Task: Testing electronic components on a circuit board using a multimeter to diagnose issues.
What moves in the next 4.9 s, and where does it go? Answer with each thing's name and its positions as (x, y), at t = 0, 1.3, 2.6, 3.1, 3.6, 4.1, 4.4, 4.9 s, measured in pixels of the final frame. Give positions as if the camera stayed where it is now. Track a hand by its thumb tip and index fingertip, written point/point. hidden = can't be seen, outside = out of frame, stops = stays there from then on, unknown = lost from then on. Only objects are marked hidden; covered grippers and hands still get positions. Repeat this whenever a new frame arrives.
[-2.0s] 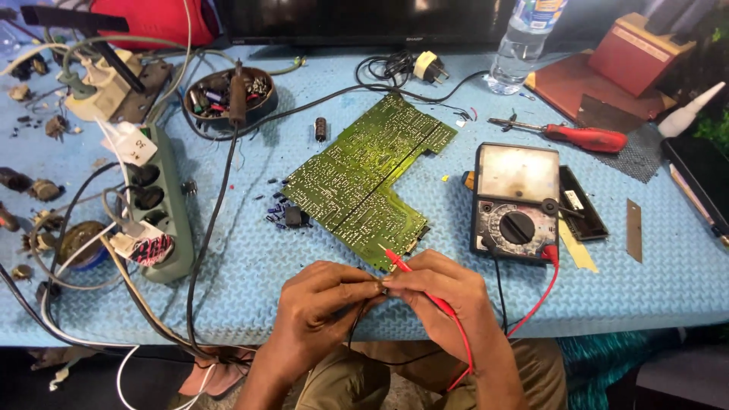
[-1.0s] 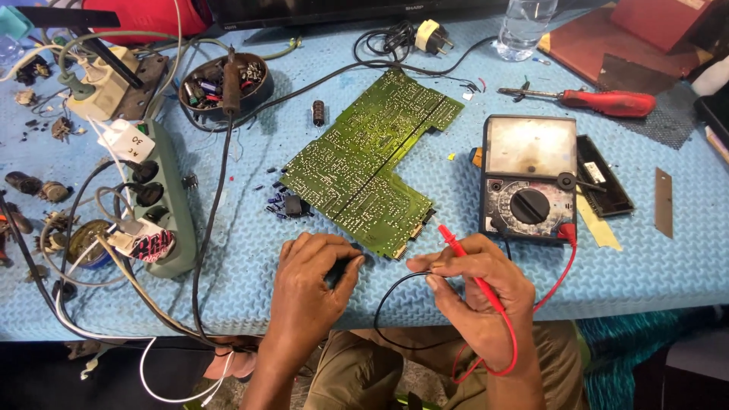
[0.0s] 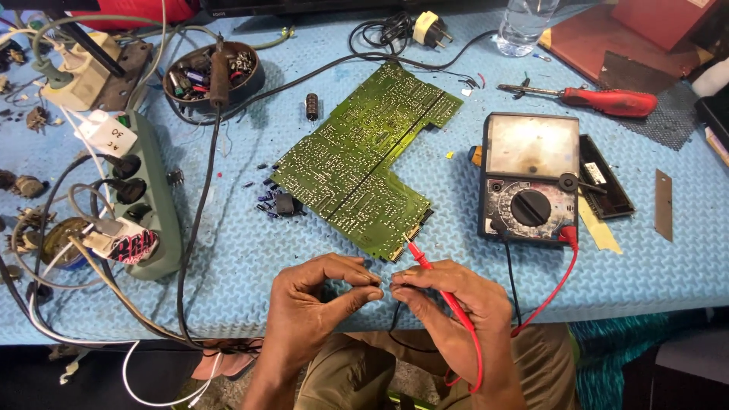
red multimeter probe: (435, 279) (436, 295) (384, 309) (395, 312) (400, 317) (398, 322) (393, 322) (398, 317)
black multimeter lead: (399, 341) (505, 296) (504, 301) (500, 297) stops
small black component with metal pins: (382, 286) (360, 270) (342, 265) (343, 272) (343, 282) (344, 287) (348, 286) (346, 279)
left hand: (379, 293)/(369, 287) (356, 272)/(352, 266) (340, 271)/(332, 263) (344, 274)/(336, 276) (343, 279)/(339, 281) (346, 286)/(342, 286) (349, 286)/(345, 283) (344, 278)/(342, 279)
right hand: (394, 297)/(403, 282) (414, 294)/(408, 264) (365, 308)/(364, 291) (372, 306)/(367, 292) (377, 313)/(370, 299) (380, 324)/(373, 311) (375, 321)/(369, 308) (379, 313)/(376, 298)

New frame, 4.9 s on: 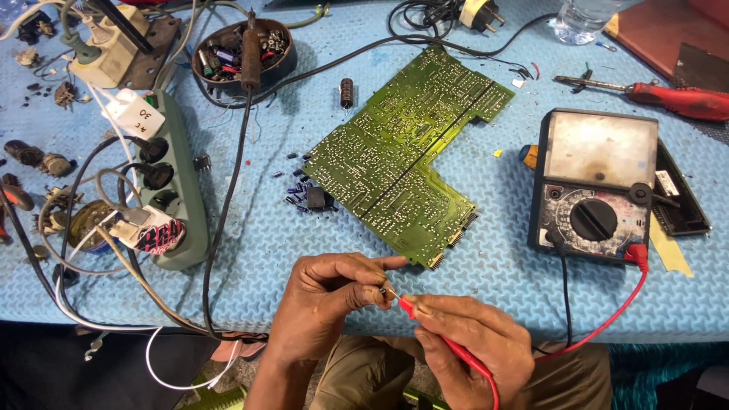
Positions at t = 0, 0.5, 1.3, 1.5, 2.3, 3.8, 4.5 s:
red multimeter probe: (442, 337) (438, 336) (453, 338) (454, 340) (446, 346) (450, 333) (467, 303)
small black component with metal pins: (385, 289) (387, 293) (394, 300) (395, 304) (393, 305) (394, 295) (415, 301)
left hand: (383, 288)/(380, 289) (384, 292)/(380, 285) (383, 289)/(388, 300) (389, 300)/(387, 305) (393, 308)/(389, 305) (393, 303)/(383, 292) (417, 311)/(405, 303)
right hand: (420, 330)/(418, 314) (415, 331)/(413, 318) (428, 330)/(418, 317) (427, 333)/(418, 324) (425, 346)/(419, 334) (427, 329)/(423, 312) (425, 305)/(434, 287)

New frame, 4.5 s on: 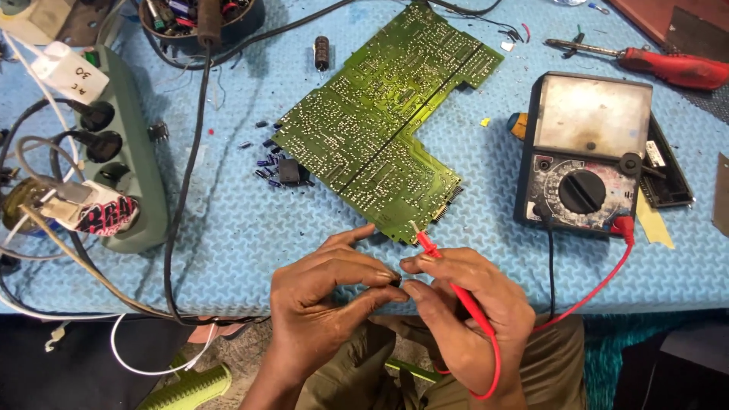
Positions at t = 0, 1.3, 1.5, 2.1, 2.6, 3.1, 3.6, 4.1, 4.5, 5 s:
left hand: (401, 293)/(388, 285) (397, 283)/(389, 278) (395, 287)/(390, 280) (396, 286)/(391, 280) (394, 278)/(396, 274) (397, 281)/(397, 277) (401, 284)/(400, 279) (404, 286)/(403, 284) (396, 282)/(397, 284) (393, 280)/(395, 280)
right hand: (408, 285)/(418, 266) (409, 285)/(418, 272) (411, 283)/(415, 274) (417, 283)/(419, 274) (415, 280)/(426, 273) (415, 284)/(431, 275) (415, 286)/(422, 273) (416, 287)/(420, 276) stops

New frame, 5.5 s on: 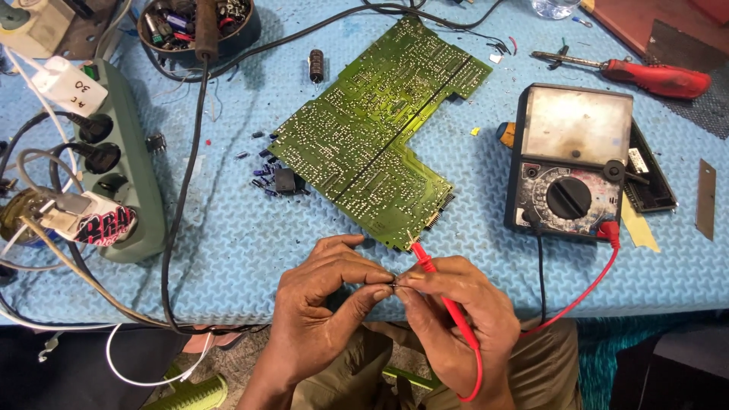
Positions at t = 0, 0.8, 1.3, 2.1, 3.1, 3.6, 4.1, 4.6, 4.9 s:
red multimeter probe: (444, 296) (446, 296) (454, 365) hidden hidden hidden hidden hidden hidden
black multimeter lead: (543, 310) (543, 309) (534, 323) stops
small black component with metal pins: (394, 286) (397, 291) (383, 287) (370, 271) (383, 328) outside outside outside outside
flat metal cutter blade: (706, 198) (706, 198) (706, 198) (706, 198) outside outside outside outside outside
left hand: (385, 287)/(387, 287) (391, 296)/(392, 294) (372, 281)/(374, 287) (361, 271)/(368, 267) (374, 333)/(377, 332) outside/(422, 406) outside outside outside
right hand: (403, 294)/(410, 285) (403, 297)/(411, 288) (424, 354)/(428, 357) (639, 335)/(644, 335) outside outside/(451, 387) outside/(432, 407) outside outside

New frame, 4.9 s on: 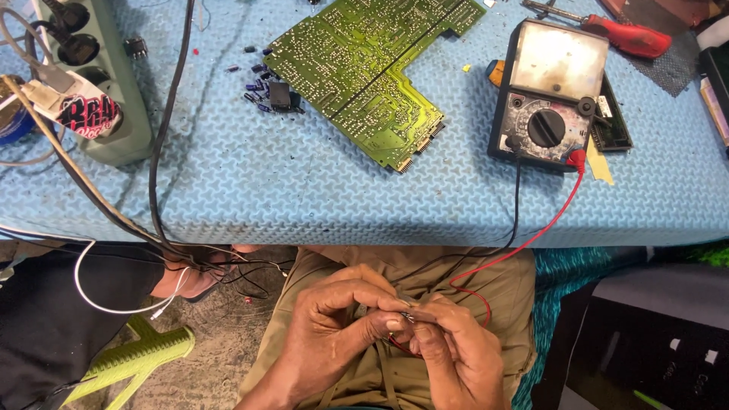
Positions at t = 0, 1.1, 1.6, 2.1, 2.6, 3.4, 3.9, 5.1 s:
small black component with metal pins: (408, 317) (410, 320) (414, 324) (414, 327) (414, 324) (414, 329) (413, 332) (378, 296)
flat metal cutter blade: (427, 318) (425, 320) (428, 324) (430, 327) (429, 323) (428, 333) (427, 336) (407, 328)
left hand: (400, 316)/(403, 310) (402, 319)/(412, 308) (407, 324)/(415, 317) (409, 329)/(412, 320) (411, 329)/(416, 316) (404, 334)/(415, 321) (402, 335)/(415, 322) (370, 304)/(379, 290)
right hand: (421, 328)/(408, 309) (422, 328)/(406, 303) (425, 327)/(414, 316) (421, 329)/(412, 316) (424, 332)/(414, 315) (430, 339)/(418, 327) (428, 339)/(419, 326) (404, 332)/(406, 317)

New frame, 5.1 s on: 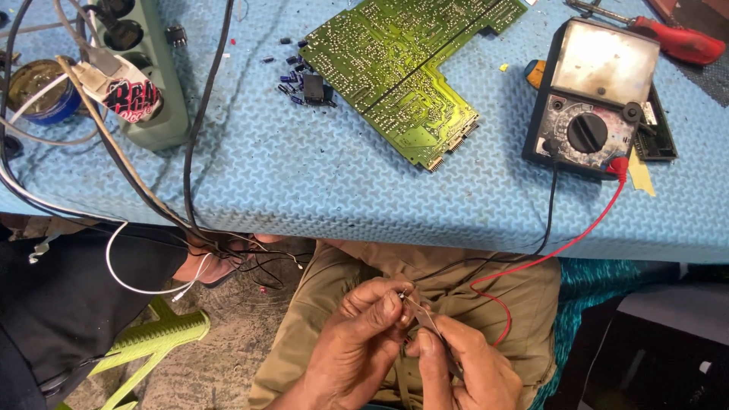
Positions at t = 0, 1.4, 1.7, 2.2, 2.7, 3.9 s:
small black component with metal pins: (402, 296) (405, 299) (408, 301) (410, 313) (416, 326) (431, 332)
flat metal cutter blade: (433, 330) (436, 333) (438, 334) (436, 332) (436, 334) (464, 327)
left hand: (394, 304)/(403, 289) (400, 307)/(405, 291) (403, 310)/(406, 296) (406, 313)/(409, 310) (414, 326)/(418, 318) (433, 338)/(433, 329)
right hand: (429, 335)/(431, 320) (432, 338)/(433, 321) (431, 338)/(431, 322) (433, 344)/(425, 323) (438, 350)/(425, 332) (444, 328)/(434, 341)

